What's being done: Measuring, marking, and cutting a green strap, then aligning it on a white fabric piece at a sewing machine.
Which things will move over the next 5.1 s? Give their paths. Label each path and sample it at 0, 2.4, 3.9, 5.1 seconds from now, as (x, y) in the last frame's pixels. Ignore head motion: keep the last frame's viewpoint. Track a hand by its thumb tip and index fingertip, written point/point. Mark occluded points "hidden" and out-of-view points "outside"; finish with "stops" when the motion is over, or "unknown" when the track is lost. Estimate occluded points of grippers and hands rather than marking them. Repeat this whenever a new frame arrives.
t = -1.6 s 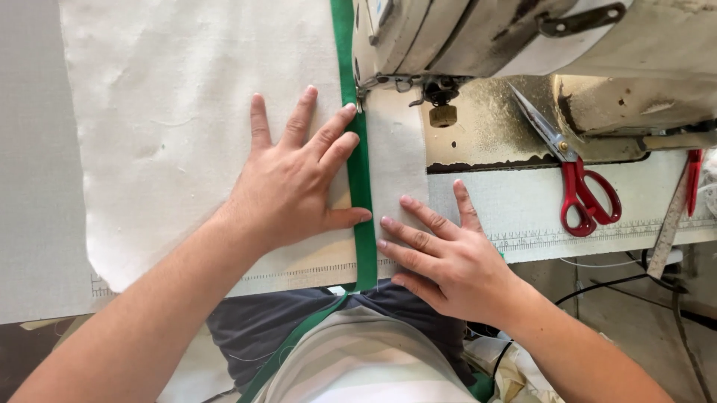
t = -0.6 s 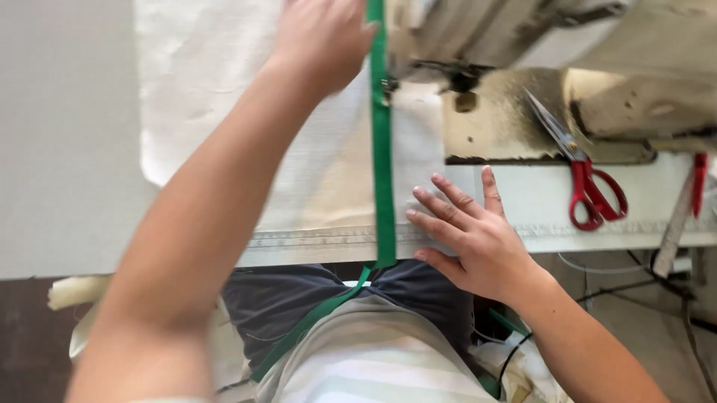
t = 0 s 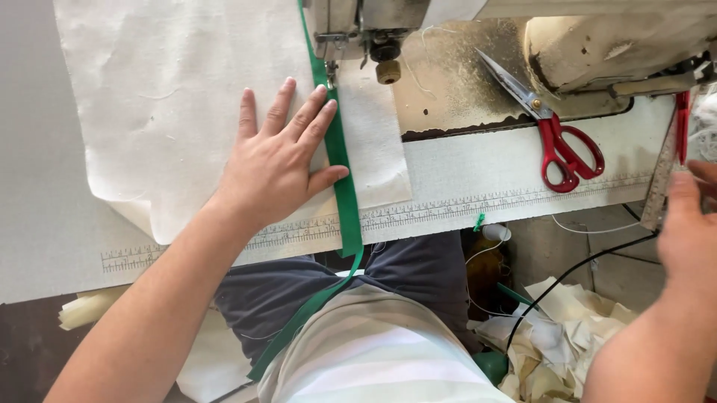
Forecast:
metal ruler: (663, 170) (349, 254) (347, 273) (340, 274)
red pen: (682, 125) hidden (417, 110) (379, 117)
left hand: (349, 170)/(334, 102) (330, 214)/(320, 168) (340, 220)/(328, 196) (323, 201)/(332, 183)

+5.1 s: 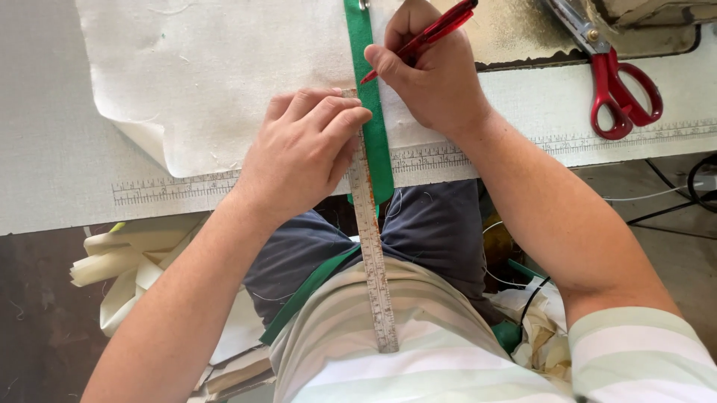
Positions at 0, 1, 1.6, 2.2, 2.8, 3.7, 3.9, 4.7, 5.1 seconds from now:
white fabric piece: (247, 45) (247, 45) (247, 45) (247, 45) (247, 45) (247, 45) (247, 45) (245, 20) (252, 19)
metal ruler: (367, 222) (369, 225) (370, 222) (367, 217) outside outside stops
red pen: (419, 43) (413, 51) (415, 54) (546, 135) outside outside stops
left hand: (354, 138)/(364, 116) (365, 144)/(371, 128) (365, 142)/(373, 127) (360, 137)/(369, 108) (328, 108)/(315, 66) (348, 116)/(350, 96) (366, 111)/(371, 83) (385, 99)/(374, 58) (383, 104)/(366, 53)
right hand: (371, 48)/(396, 55) (366, 57)/(392, 65) (373, 58)/(396, 67) (472, 141)/(462, 172) outside unknown

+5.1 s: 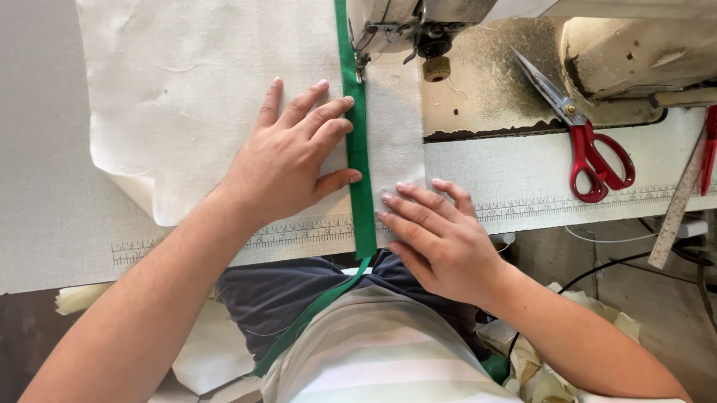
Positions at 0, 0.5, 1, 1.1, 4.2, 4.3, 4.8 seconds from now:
white fabric piece: (241, 73) (235, 70) (238, 78) (234, 83) outside outside (247, 7)
green strap: (357, 140) (360, 141) (359, 141) (359, 140) (348, 78) (348, 78) (355, 91)
left hand: (362, 175)/(347, 126) (368, 181)/(358, 118) (369, 188)/(354, 122) (369, 187)/(354, 123) (361, 99)/(349, 13) (362, 99)/(348, 15) outside

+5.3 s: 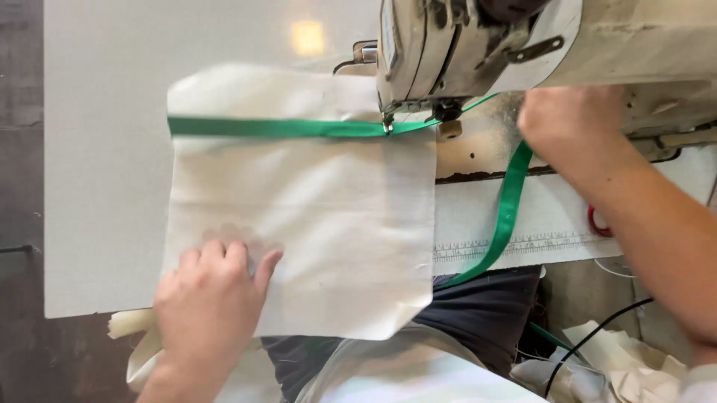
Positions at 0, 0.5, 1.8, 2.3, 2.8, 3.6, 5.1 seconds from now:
white fabric piece: (300, 204) (319, 197) (304, 185) (304, 189) (304, 191) (442, 214) (448, 178)
green strap: (358, 130) (359, 137) (350, 127) (352, 125) (349, 127) (380, 175) (385, 183)
left hand: (272, 245)/(228, 245) (275, 164)/(246, 115) (372, 147)/(382, 129) (370, 146)/(377, 128) (306, 121)/(315, 109) (391, 226)/(380, 170) (401, 227)/(391, 151)
right hand: (552, 119)/(544, 131) (465, 132)/(440, 128) (636, 155)/(663, 134) unknown

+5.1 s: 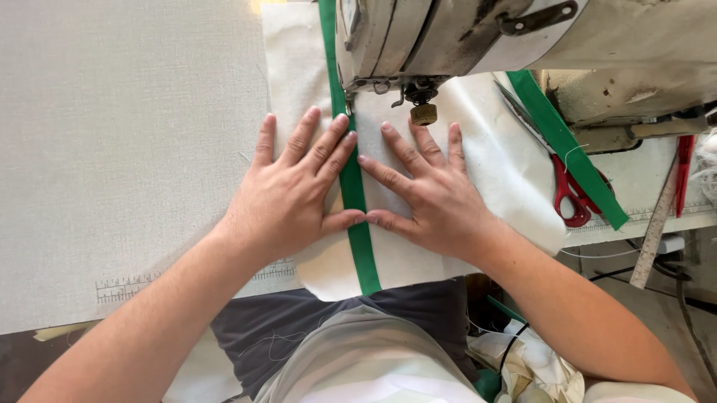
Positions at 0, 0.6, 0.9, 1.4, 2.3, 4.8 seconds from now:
white fabric piece: (420, 162) (414, 148) (414, 141) (406, 121) (393, 59) (125, 162)
green strap: (350, 168) (346, 144) (347, 142) (345, 126) (335, 85) (115, 239)
left hand: (368, 220)/(357, 131) (379, 259)/(356, 180) (368, 274)/(353, 182) (363, 239)/(348, 151) (356, 143)/(336, 57) (231, 226)/(207, 153)
right hand: (369, 220)/(360, 156) (373, 243)/(368, 195) (379, 262)/(373, 197) (375, 237)/(365, 166) (365, 141)/(372, 100) (574, 175)/(582, 152)

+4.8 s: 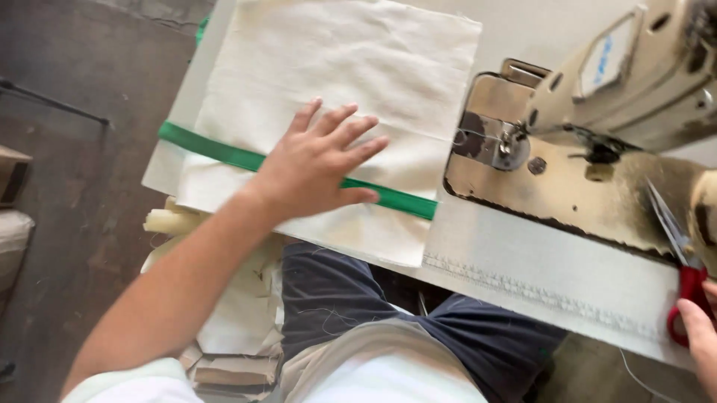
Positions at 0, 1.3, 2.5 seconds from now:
white fabric piece: (330, 123) (271, 160) (251, 154)
green strap: (297, 174) (394, 211) (361, 190)
red-handled scissors: (690, 266) (517, 289) (543, 259)
left hand: (379, 200)/(388, 139) (400, 253)/(396, 181) (375, 218)/(345, 146)
right hand: (686, 302)/(703, 282) (519, 342)/(544, 364) (528, 313)/(573, 325)

